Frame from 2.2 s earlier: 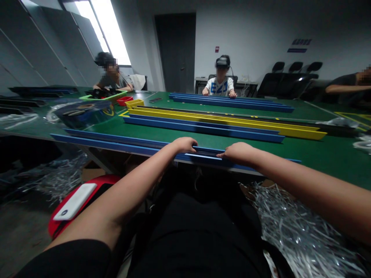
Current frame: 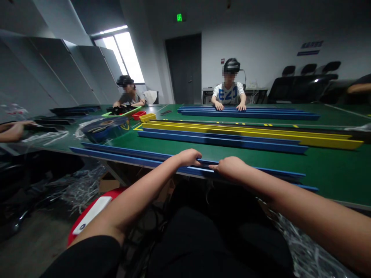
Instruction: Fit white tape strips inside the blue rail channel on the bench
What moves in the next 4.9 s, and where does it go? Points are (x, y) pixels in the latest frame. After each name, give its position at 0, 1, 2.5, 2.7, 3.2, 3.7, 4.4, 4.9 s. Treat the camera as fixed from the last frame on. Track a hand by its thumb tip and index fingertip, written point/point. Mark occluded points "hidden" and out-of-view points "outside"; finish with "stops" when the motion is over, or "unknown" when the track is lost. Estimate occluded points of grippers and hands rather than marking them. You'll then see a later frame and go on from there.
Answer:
long blue channel rail: (188, 164) (165, 161) (162, 160) (163, 160) (161, 162) stops
left hand: (202, 165)/(197, 163) (196, 164)/(191, 162) (203, 165)/(208, 162) (208, 166)/(213, 164) (209, 166)/(212, 162) (208, 166)/(211, 162) (210, 166)/(214, 162) (235, 170)/(233, 168)
right hand: (223, 171)/(212, 168) (242, 171)/(228, 168) unknown

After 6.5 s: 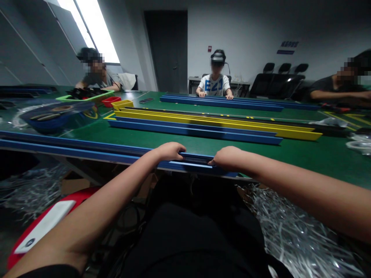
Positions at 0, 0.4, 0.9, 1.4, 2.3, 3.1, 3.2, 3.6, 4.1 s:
long blue channel rail: (107, 152) (106, 153) (109, 155) (109, 153) (108, 154) (90, 150) stops
left hand: (183, 159)/(185, 155) (184, 159)/(190, 155) (205, 162)/(207, 159) (204, 162)/(206, 158) (217, 163)/(217, 160) (197, 159)/(196, 156) (197, 159)/(197, 155) (210, 161)/(209, 158) (212, 162)/(210, 158)
right hand: (212, 166)/(215, 165) (213, 167)/(215, 166) (223, 165)/(214, 164) (236, 165)/(229, 165) (237, 169)/(230, 169) (234, 167)/(216, 162) (234, 167)/(216, 162) (227, 168)/(217, 162) (234, 168)/(219, 160)

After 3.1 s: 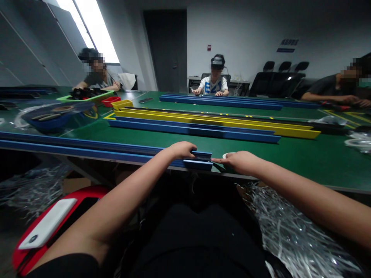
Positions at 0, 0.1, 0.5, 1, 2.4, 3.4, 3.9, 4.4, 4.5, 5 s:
white tape roll: (232, 158) (232, 157) (233, 156) (235, 155) (237, 163) (224, 144) (206, 140) stops
left hand: (195, 157)/(194, 154) (195, 157)/(195, 154) (208, 159)/(207, 156) (210, 160)/(208, 156) (210, 158)/(207, 156) (208, 157)/(207, 156) (208, 158)/(211, 154) (210, 158)/(208, 155) (209, 157)/(207, 155) (178, 164)/(177, 146)
right hand: (232, 165)/(214, 160) (231, 165)/(214, 160) (225, 165)/(215, 160) (231, 166)/(217, 158) (225, 164)/(213, 157) (220, 144)/(221, 139) (206, 146)/(202, 143) (213, 146)/(208, 147) (211, 147)/(207, 148) (201, 148)/(201, 147)

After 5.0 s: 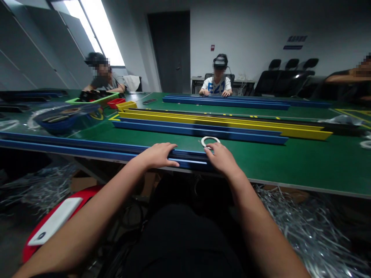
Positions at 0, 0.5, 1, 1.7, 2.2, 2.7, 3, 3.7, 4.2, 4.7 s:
long blue channel rail: (99, 149) (90, 149) (114, 153) (146, 156) (148, 158) (151, 157) (175, 160) (210, 163) (210, 164) (224, 166)
left hand: (179, 165)/(179, 147) (178, 160)/(176, 151) (209, 165)/(200, 156) (264, 175)/(245, 162) (207, 166)/(208, 155) (177, 162)/(180, 153) (200, 162)/(199, 156) (256, 174)/(245, 162) (189, 169)/(186, 148) (179, 165)/(175, 153)
right hand: (203, 149)/(204, 149) (178, 154)/(186, 154) (211, 157)/(214, 156) (261, 163)/(258, 161) (206, 158)/(209, 154) (175, 155)/(184, 154) (200, 156)/(206, 156) (251, 162)/(250, 160) (194, 164)/(201, 155) (176, 163)/(188, 154)

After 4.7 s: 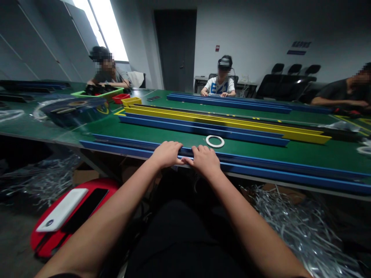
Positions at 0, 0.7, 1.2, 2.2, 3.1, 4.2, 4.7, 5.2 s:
long blue channel rail: (229, 163) (259, 168) (272, 169) (276, 170) (293, 171) (305, 172) (309, 173) (299, 169)
left hand: (185, 161)/(182, 149) (226, 166)/(215, 155) (240, 169)/(228, 156) (190, 161)/(183, 148) (210, 162)/(200, 151) (198, 159)/(193, 145) (215, 163)/(205, 151) (207, 160)/(207, 147)
right hand: (184, 158)/(194, 151) (225, 164)/(229, 154) (243, 161)/(241, 154) (193, 158)/(202, 152) (214, 158)/(221, 153) (202, 157)/(210, 149) (220, 161)/(228, 154) (209, 160)/(216, 145)

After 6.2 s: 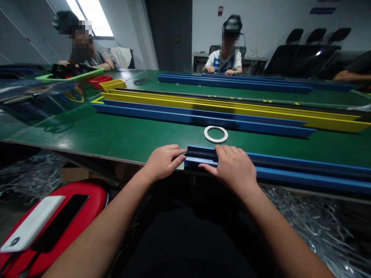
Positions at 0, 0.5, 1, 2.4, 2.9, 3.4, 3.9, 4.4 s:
left hand: (185, 157)/(188, 152) (186, 157)/(188, 152) (185, 154)/(188, 153) (184, 148)/(187, 153) (187, 154)/(187, 154) (188, 154)/(187, 154) (188, 156)/(188, 156) (188, 152)/(184, 152)

